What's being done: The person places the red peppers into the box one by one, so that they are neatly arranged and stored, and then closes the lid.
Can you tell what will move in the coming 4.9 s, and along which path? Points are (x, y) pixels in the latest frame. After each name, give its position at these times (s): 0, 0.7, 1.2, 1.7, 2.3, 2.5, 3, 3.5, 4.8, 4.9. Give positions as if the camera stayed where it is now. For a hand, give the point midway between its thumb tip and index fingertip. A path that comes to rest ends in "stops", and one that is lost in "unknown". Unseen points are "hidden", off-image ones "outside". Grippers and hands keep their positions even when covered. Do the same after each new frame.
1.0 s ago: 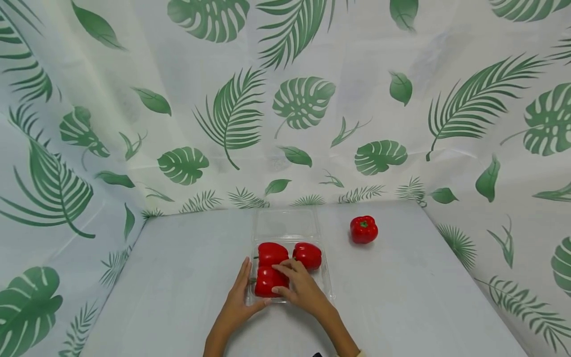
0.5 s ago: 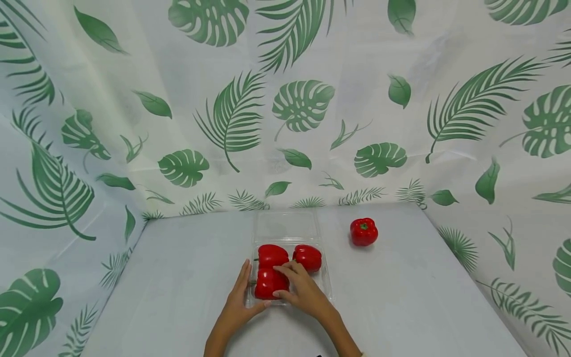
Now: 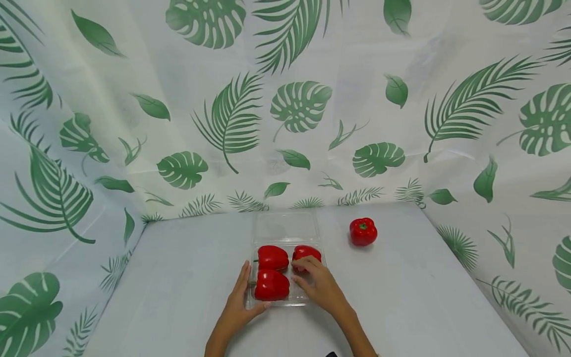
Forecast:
red bell pepper: (362, 231) (362, 231) (363, 231) (363, 231) (363, 234) (366, 234) (361, 235) (353, 240) (319, 265) (317, 267)
right hand: (302, 271) (372, 238) (376, 234) (374, 233) (374, 234) (376, 235) (371, 235) (363, 241) (328, 263) (326, 265)

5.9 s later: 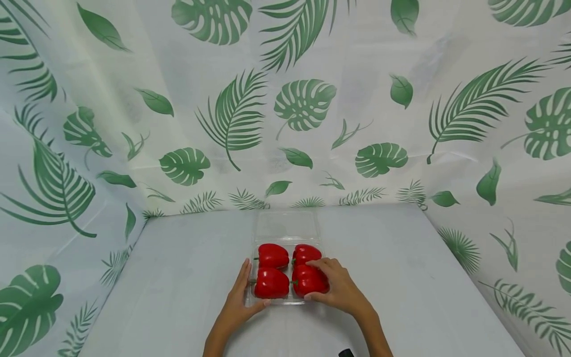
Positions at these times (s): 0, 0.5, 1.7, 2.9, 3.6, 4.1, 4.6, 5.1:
right hand: (315, 279) (313, 281) (314, 280) (335, 229) (332, 230) (332, 227) (334, 227) (339, 236)

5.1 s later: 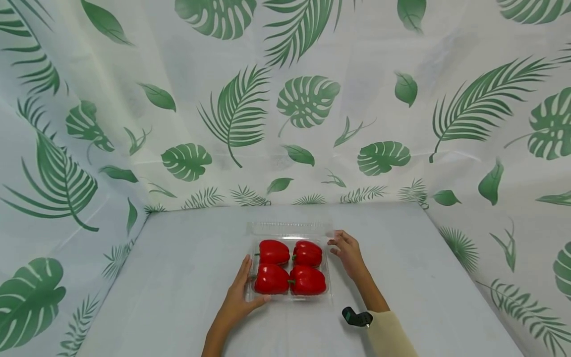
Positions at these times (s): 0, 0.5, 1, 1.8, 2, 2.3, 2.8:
right hand: (340, 234) (338, 241) (337, 246) (340, 286) (341, 295) stops

